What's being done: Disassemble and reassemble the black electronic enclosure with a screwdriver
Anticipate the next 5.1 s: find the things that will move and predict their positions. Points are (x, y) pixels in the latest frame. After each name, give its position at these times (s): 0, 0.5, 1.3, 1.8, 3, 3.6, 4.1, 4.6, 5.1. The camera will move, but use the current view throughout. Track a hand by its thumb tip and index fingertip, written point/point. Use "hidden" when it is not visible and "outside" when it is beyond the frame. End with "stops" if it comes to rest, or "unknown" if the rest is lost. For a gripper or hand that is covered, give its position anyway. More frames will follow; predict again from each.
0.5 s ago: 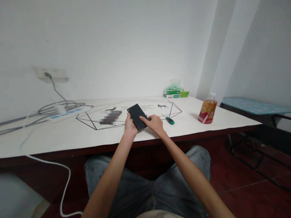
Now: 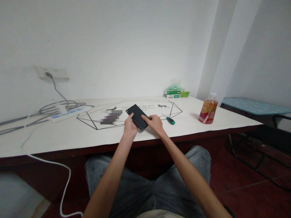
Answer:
black enclosure cover: (138, 116) (139, 118) (136, 121) (130, 122) stops
enclosure base with green circuit board and yellow ports: hidden hidden (148, 116) (151, 124) stops
green and black screwdriver: (170, 121) (170, 121) (170, 121) hidden (175, 115) (165, 101) (160, 102) (156, 104) (156, 105)
left hand: (133, 113)/(136, 111) (138, 112)/(137, 114) (135, 115)/(134, 114) (135, 116)/(133, 116) (154, 130)/(151, 123) (154, 129)/(151, 123) (155, 129)/(151, 123) (152, 121)/(153, 120) (156, 117)/(159, 118)
right hand: (142, 116)/(148, 125) (143, 116)/(149, 125) (154, 110)/(156, 120) (152, 115)/(157, 122) (172, 114)/(175, 114) (164, 97)/(162, 100) (158, 99)/(158, 100) (158, 99)/(155, 105) (158, 100)/(153, 108)

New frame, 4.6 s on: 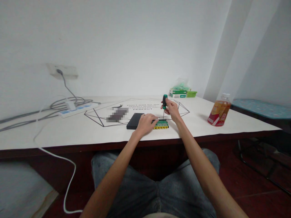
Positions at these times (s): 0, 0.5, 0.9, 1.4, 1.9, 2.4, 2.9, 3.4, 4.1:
left hand: (158, 120)/(159, 119) (163, 117)/(165, 117) stops
right hand: (166, 97)/(162, 104) (166, 98)/(161, 107) (161, 105)/(161, 109) stops

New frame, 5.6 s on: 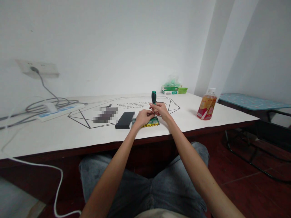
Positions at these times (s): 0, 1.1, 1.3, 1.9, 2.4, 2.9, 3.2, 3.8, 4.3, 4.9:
green and black screwdriver: (154, 99) (154, 99) (155, 99) (157, 99) (159, 99) (160, 98) (158, 99) (159, 98) (157, 98) (156, 99)
right hand: (149, 104)/(151, 109) (149, 103)/(151, 109) (149, 102)/(152, 109) (151, 101)/(152, 108) (152, 99)/(153, 107) (153, 98)/(154, 107) (152, 100)/(154, 108) (153, 99)/(154, 107) (151, 101)/(153, 109) (150, 103)/(151, 110)

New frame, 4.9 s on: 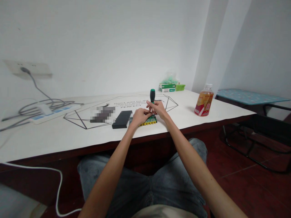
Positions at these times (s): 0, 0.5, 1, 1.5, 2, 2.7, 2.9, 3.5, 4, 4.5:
green and black screwdriver: (152, 97) (153, 97) (158, 95) (173, 96) (175, 98) (147, 99) (146, 100) (147, 99) (147, 100) (143, 100)
left hand: (152, 113)/(152, 116) (152, 114)/(152, 115) (150, 115)/(152, 115) (150, 112)/(151, 113) (155, 109)/(154, 111) (144, 125)/(144, 121) (144, 125)/(144, 121) (144, 125)/(144, 122) (144, 125)/(144, 121) (143, 122)/(144, 122)
right hand: (146, 101)/(148, 108) (147, 99)/(149, 108) (153, 95)/(152, 105) (167, 92)/(163, 100) (171, 96)/(170, 100) (142, 100)/(145, 107) (142, 100)/(145, 108) (142, 101)/(144, 107) (142, 102)/(143, 107) (139, 102)/(140, 109)

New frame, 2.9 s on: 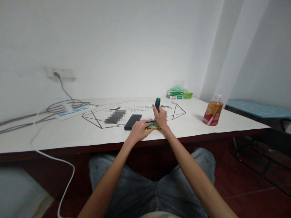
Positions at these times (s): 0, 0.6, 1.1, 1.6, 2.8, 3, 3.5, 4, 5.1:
left hand: (153, 129)/(153, 125) (153, 129)/(153, 125) (153, 129)/(153, 125) (153, 125)/(153, 125) (154, 122)/(155, 123) stops
right hand: (153, 105)/(155, 112) (154, 106)/(154, 112) (154, 106)/(154, 111) (151, 107)/(151, 113) (150, 110)/(150, 115) (151, 108)/(150, 116) stops

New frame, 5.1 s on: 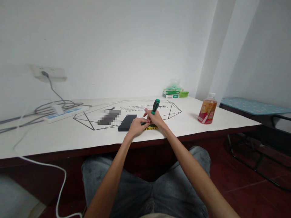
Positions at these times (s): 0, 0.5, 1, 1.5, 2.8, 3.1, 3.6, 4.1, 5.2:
green and black screwdriver: (155, 107) (152, 105) (150, 105) (150, 105) (148, 105) (148, 105) (149, 104) (148, 105) (146, 105)
right hand: (145, 109)/(145, 117) (143, 103)/(150, 109) (141, 101)/(150, 108) (141, 101)/(150, 108) (141, 104)/(144, 102) (140, 105)/(144, 103) (140, 108)/(144, 108) (139, 111)/(143, 112) (139, 108)/(144, 112)

